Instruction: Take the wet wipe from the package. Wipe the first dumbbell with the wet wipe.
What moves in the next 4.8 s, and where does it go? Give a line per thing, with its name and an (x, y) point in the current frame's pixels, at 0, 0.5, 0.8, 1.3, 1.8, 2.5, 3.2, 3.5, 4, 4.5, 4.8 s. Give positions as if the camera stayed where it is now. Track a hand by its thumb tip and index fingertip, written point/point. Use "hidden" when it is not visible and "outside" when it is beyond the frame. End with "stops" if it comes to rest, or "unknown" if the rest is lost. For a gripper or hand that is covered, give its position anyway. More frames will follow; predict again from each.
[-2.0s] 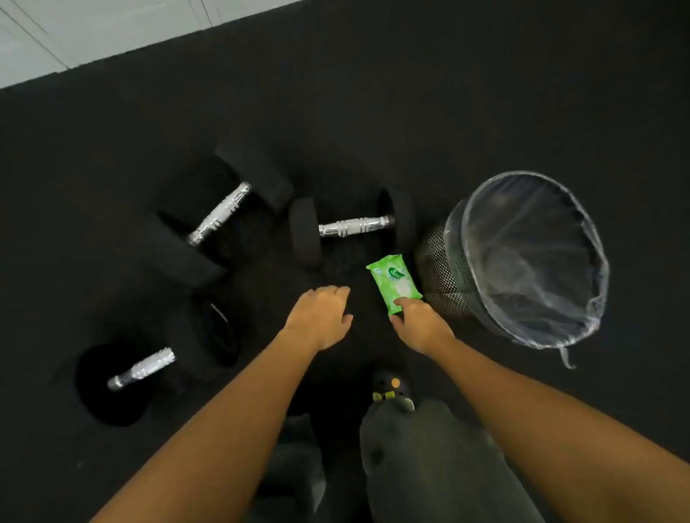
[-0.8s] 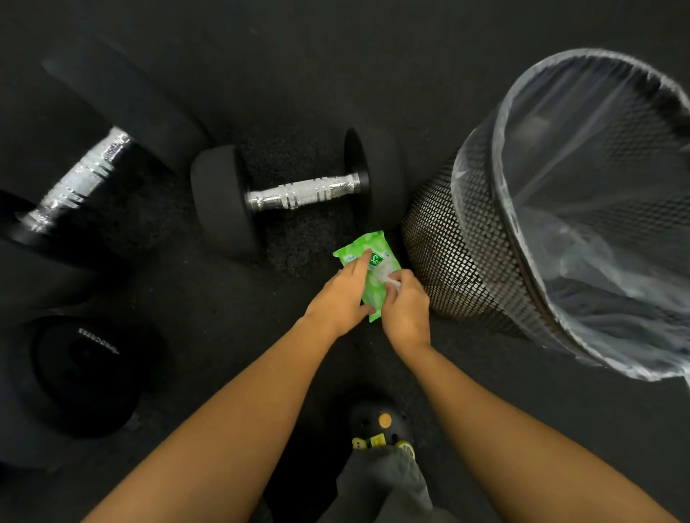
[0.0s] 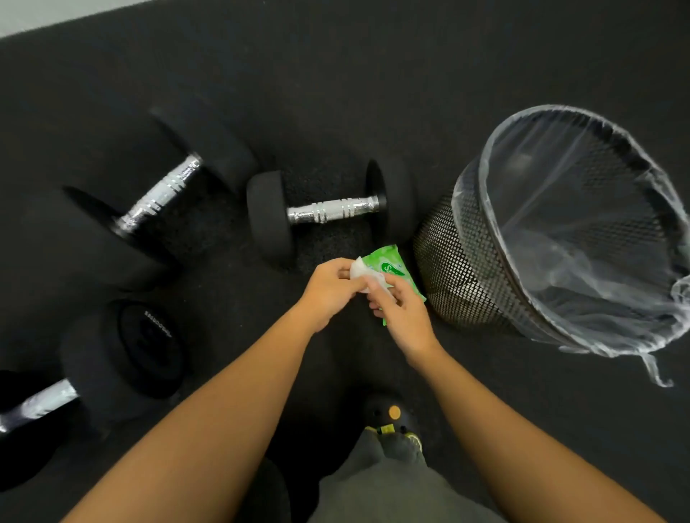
white wet wipe: (367, 274) (297, 296) (190, 313) (80, 346) outside outside (16, 427) (7, 438) (12, 435) (9, 434) outside
left hand: (370, 280)/(367, 269) (288, 294)/(284, 274) (150, 332)/(154, 287) (43, 351)/(49, 347) outside outside outside outside stops
right hand: (369, 282)/(369, 275) (308, 286)/(304, 288) (201, 290)/(192, 298) (59, 333)/(74, 334) outside outside (43, 425)/outside (34, 446)/outside (40, 440)/outside (32, 445)/outside (9, 446)/outside

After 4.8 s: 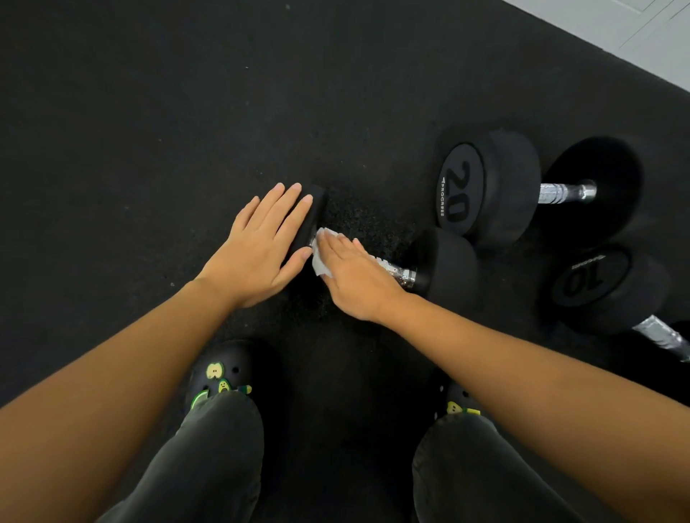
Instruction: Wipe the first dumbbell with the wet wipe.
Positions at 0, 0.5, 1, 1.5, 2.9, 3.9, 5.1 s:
white wet wipe: (322, 252) (327, 254) (343, 257) (351, 258) (319, 250) (329, 247) (346, 235)
right hand: (322, 272)/(320, 229) (327, 271)/(328, 227) (346, 275)/(346, 229) (354, 279)/(354, 234) (322, 267)/(321, 226) (327, 251)/(327, 244) (336, 216)/(339, 246)

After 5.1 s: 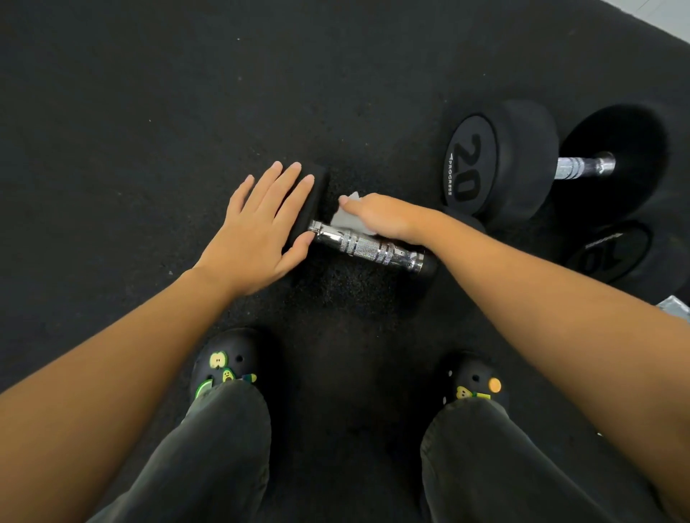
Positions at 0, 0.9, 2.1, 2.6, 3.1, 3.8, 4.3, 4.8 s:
white wet wipe: (349, 217) (356, 222) (384, 222) (398, 216) (391, 243) (406, 267) stops
left hand: (307, 231)/(301, 181) (308, 230)/(301, 180) (313, 223)/(304, 181) (393, 218)/(377, 221) (391, 260)/(391, 249) (405, 267)/(414, 251) (410, 261)/(404, 261) (405, 267)/(404, 253)
right hand: (338, 197)/(342, 229) (346, 206)/(371, 232) (375, 200)/(400, 235) (406, 182)/(391, 198) (439, 213)/(425, 211) (439, 215)/(425, 217) stops

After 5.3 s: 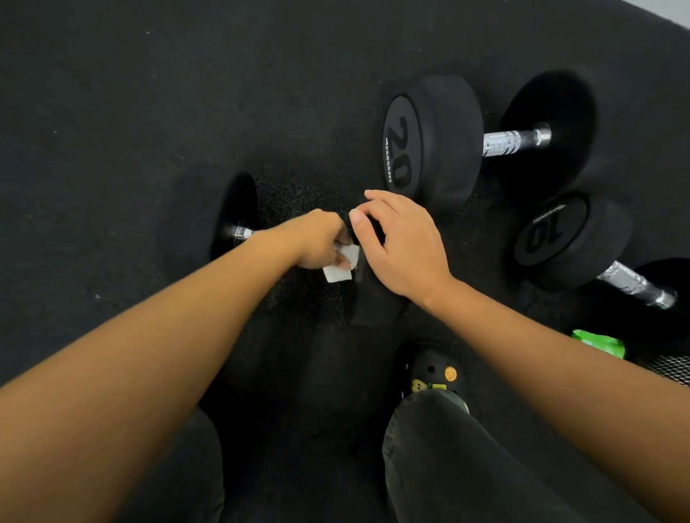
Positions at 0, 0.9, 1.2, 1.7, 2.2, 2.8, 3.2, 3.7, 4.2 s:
white wet wipe: (342, 264) (342, 264) (335, 253) (279, 238) (301, 243) (256, 243) (258, 232) (257, 231) (259, 243)
left hand: (349, 259)/(348, 241) (349, 262)/(346, 245) (311, 271)/(332, 244) (237, 265)/(258, 248) (297, 244)/(301, 257) (253, 233)/(263, 232) (258, 219)/(263, 233) (258, 215)/(264, 228) (244, 239)/(259, 232)

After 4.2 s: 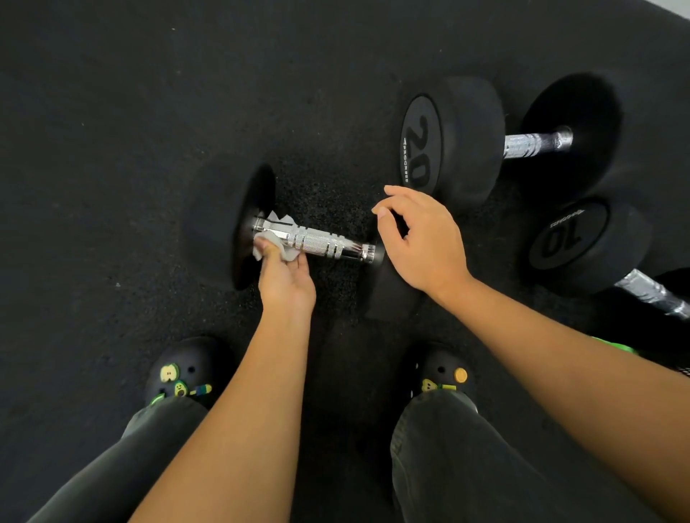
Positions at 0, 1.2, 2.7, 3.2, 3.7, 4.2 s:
white wet wipe: (276, 237) (284, 228) (329, 240) (342, 253) (334, 247) (344, 253)
left hand: (262, 233)/(275, 227) (270, 208)/(278, 205) (293, 209)/(332, 218) (322, 235)/(370, 247) (350, 209)/(371, 246) (362, 244)/(372, 248)

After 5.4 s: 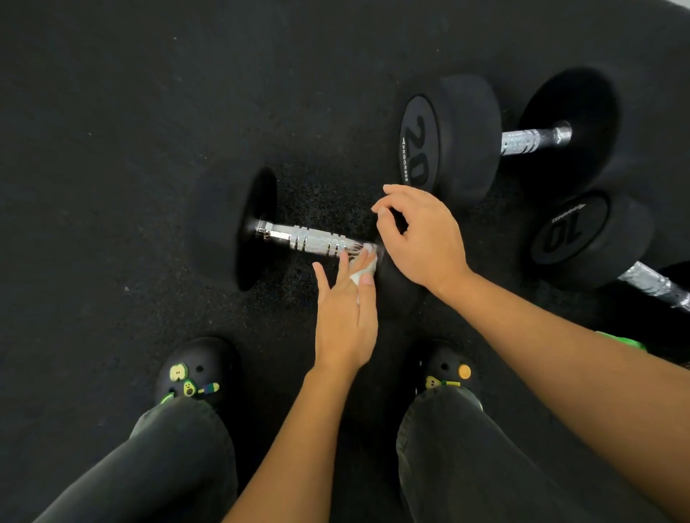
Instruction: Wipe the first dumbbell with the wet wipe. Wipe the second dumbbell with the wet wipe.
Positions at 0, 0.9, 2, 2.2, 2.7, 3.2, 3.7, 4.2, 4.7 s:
white wet wipe: (363, 267) (580, 177) (629, 184) (579, 152) (485, 128) (489, 125) (488, 127) (486, 136) (504, 129)
left hand: (368, 272)/(372, 243) (573, 72)/(606, 143) (540, 168)/(525, 130) (515, 158)/(508, 95) (496, 169)/(507, 72) (484, 169)/(503, 78) stops
right hand: (385, 205)/(377, 208) (629, 122)/(509, 138) (659, 180)/(627, 169) (595, 165)/(580, 137) (496, 156)/(487, 103) (490, 164)/(483, 116) (489, 159)/(482, 112) (489, 150)/(492, 114) (505, 142)/(506, 116)

